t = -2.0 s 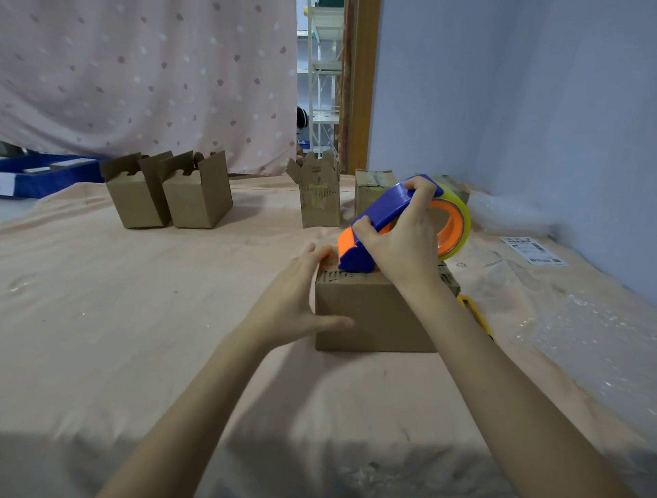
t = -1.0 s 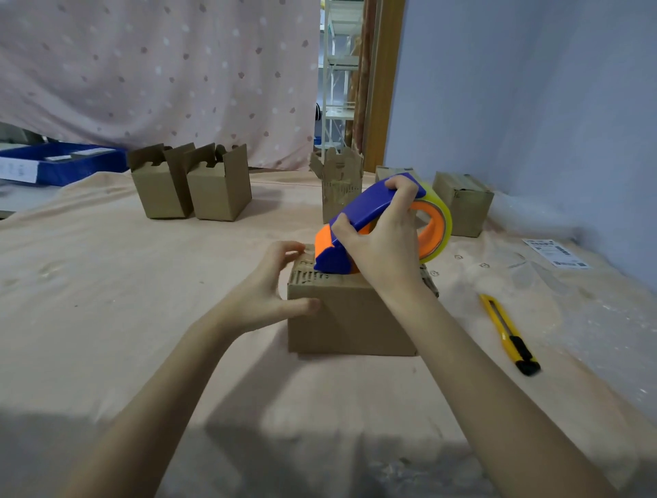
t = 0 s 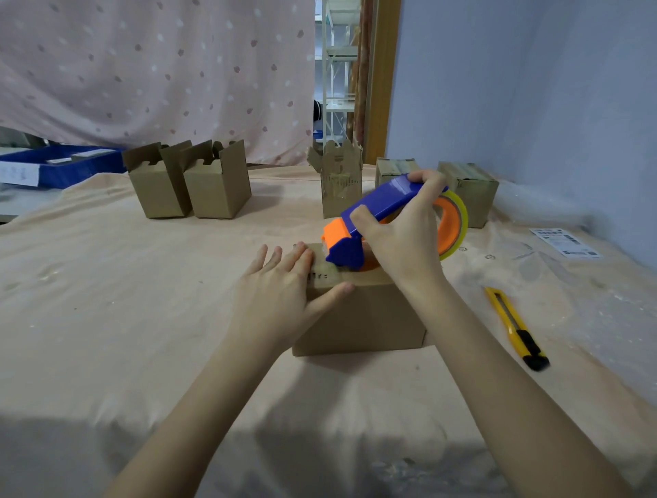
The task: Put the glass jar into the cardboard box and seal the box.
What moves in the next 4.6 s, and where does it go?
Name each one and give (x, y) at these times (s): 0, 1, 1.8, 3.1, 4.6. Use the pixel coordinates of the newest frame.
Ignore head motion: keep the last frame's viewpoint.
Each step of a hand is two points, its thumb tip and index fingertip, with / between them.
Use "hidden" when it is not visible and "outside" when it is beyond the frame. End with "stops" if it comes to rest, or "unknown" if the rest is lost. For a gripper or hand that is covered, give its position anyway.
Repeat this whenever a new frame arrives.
small brown cardboard box: (361, 302) (363, 302) (369, 300) (369, 299) (374, 298)
blue and orange tape dispenser: (393, 220) (413, 224) (470, 218) (470, 238) (597, 187)
left hand: (351, 287)/(315, 241) (358, 263)/(330, 235) (376, 284)/(335, 239) (418, 281)/(389, 236) (423, 297)/(393, 224)
right hand: (355, 212)/(403, 173) (368, 216)/(422, 174) (435, 205)/(497, 170) (440, 218)/(506, 185) (529, 187)/(607, 136)

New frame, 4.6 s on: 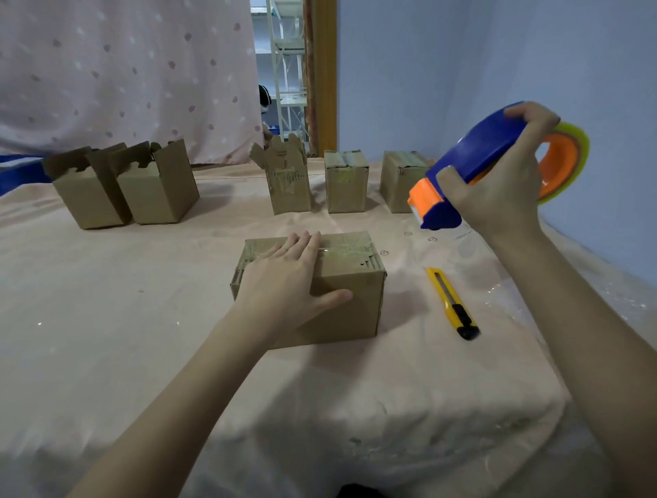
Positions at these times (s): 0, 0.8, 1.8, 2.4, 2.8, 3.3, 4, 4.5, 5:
small brown cardboard box: (310, 289) (313, 289) (308, 287) (304, 284) (301, 288) (306, 285) (295, 292) stops
blue and orange tape dispenser: (497, 166) (487, 213) (429, 236) (448, 232) (437, 269) (428, 267) (424, 268) (414, 268) (426, 248)
left hand: (355, 282)/(324, 214) (357, 288)/(337, 221) (378, 275)/(362, 226) (361, 287)/(355, 245) (345, 295)/(324, 263) (322, 310)/(325, 256) (338, 274)/(361, 288) (322, 270)/(333, 300) (288, 257)/(290, 289)
right hand: (441, 170)/(501, 119) (446, 207)/(495, 168) (380, 229)/(411, 195) (405, 221)/(434, 194) (400, 245)/(425, 224) (401, 241)/(428, 215) (428, 248)/(471, 229) (416, 257)/(476, 240) (422, 227)/(479, 208)

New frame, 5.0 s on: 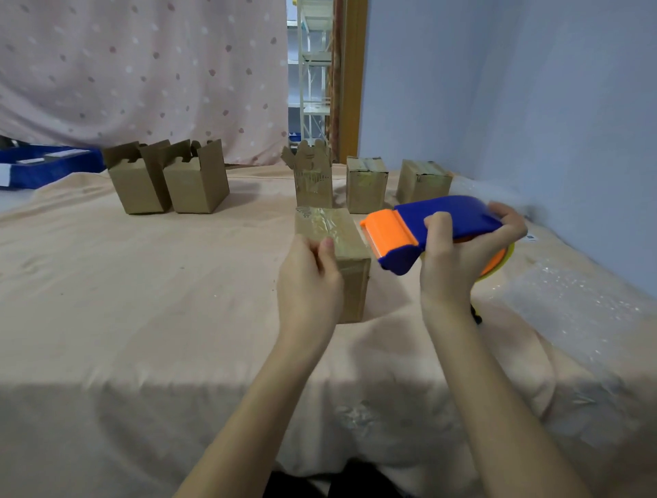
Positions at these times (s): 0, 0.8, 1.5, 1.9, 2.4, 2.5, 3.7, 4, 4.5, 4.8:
blue and orange tape dispenser: (437, 234) (458, 223) (486, 214) (471, 218) (428, 252) (427, 253) (422, 276) (410, 285) (404, 282) (404, 282)
left hand: (322, 236)/(323, 261) (277, 226)/(276, 256) (272, 219)/(262, 255) (267, 235)/(260, 263) (291, 259)/(293, 286) (289, 260)/(296, 286) (294, 263)/(290, 296) (291, 272)/(289, 287) (274, 268)/(288, 239) (314, 297)/(292, 249)
right hand: (435, 216)/(483, 204) (424, 222)/(484, 190) (454, 214)/(509, 186) (434, 222)/(479, 188) (403, 251)/(436, 225) (397, 249)/(432, 226) (386, 279)/(384, 226) (384, 282)/(393, 256) (395, 264)/(383, 237) (349, 314)/(348, 272)

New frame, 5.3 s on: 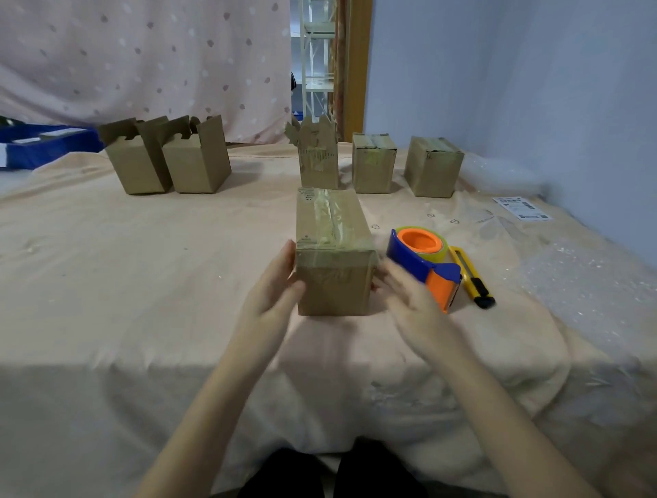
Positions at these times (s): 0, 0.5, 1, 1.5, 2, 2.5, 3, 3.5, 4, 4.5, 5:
small brown cardboard box: (335, 253) (335, 253) (332, 251) (331, 251) (333, 251) (333, 250) (332, 251) (335, 250) (319, 247) (306, 252) (321, 242)
left hand: (305, 282)/(290, 236) (293, 265)/(307, 236) (304, 257)/(307, 236) (312, 261)/(311, 236) (310, 265)/(311, 235) (325, 247)/(320, 238) (327, 254)/(319, 231) (309, 249)/(296, 244) (368, 288)/(313, 244) (272, 251)/(250, 224) (276, 206)/(271, 204)
right hand: (375, 287)/(364, 248) (386, 253)/(370, 232) (364, 263)/(359, 241) (355, 259)/(357, 240) (360, 269)/(356, 241) (342, 245)/(342, 241) (338, 251)/(335, 230) (372, 182)/(355, 167) (342, 191)/(336, 200) (364, 207)/(362, 218) (377, 216)/(379, 220)

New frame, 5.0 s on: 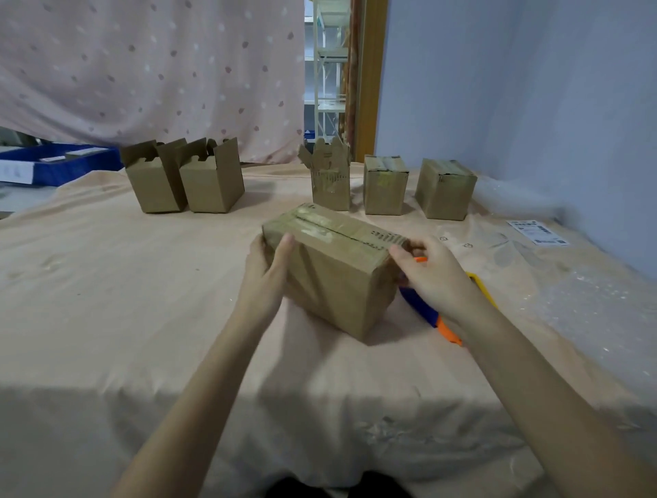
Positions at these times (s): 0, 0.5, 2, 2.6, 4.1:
small brown cardboard box: (334, 269) (366, 285) stops
blue and orange tape dispenser: (433, 298) (433, 298) (532, 285) (508, 303) (575, 262)
left hand: (289, 233)/(284, 230) (340, 223)/(337, 231) (414, 308)/(433, 314) (381, 269)/(404, 307) (316, 244)/(316, 274)
right hand: (391, 244)/(392, 247) (385, 284)/(399, 291) (505, 245)/(510, 237) (478, 260)/(504, 254) (497, 232)/(570, 226)

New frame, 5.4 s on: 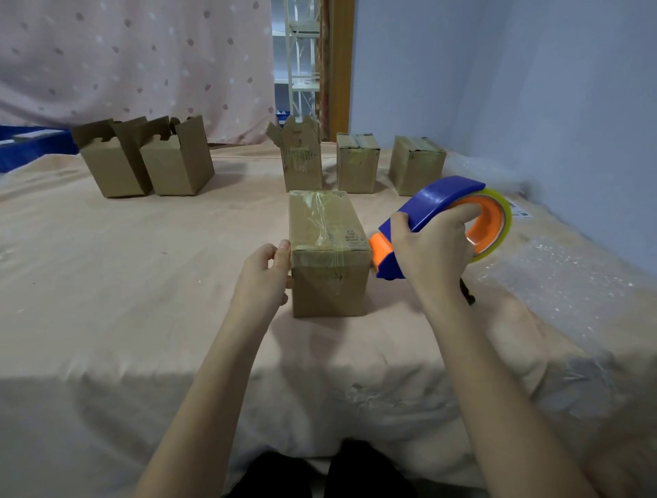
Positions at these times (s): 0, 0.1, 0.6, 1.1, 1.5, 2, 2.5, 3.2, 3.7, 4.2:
small brown cardboard box: (328, 254) (328, 254) (328, 254) (328, 254) (328, 252) (320, 259) stops
blue and orange tape dispenser: (441, 226) (444, 228) (416, 257) (396, 270) stops
left hand: (284, 238)/(293, 264) (283, 238)/(293, 263) (282, 234)/(292, 261) (285, 254)/(285, 273) (288, 191)/(308, 183) (274, 227)/(284, 208) (286, 269)/(294, 243) (270, 238)/(293, 250) (301, 264)/(292, 245) (301, 263)/(307, 242)
right hand: (407, 210)/(451, 198) (406, 212)/(449, 201) (378, 258)/(404, 246) (385, 212)/(371, 215) (371, 198)/(347, 189) (355, 222)/(340, 209) (365, 275)/(347, 250) (362, 239)/(341, 251) (344, 268)/(348, 253) (350, 260)/(333, 245)

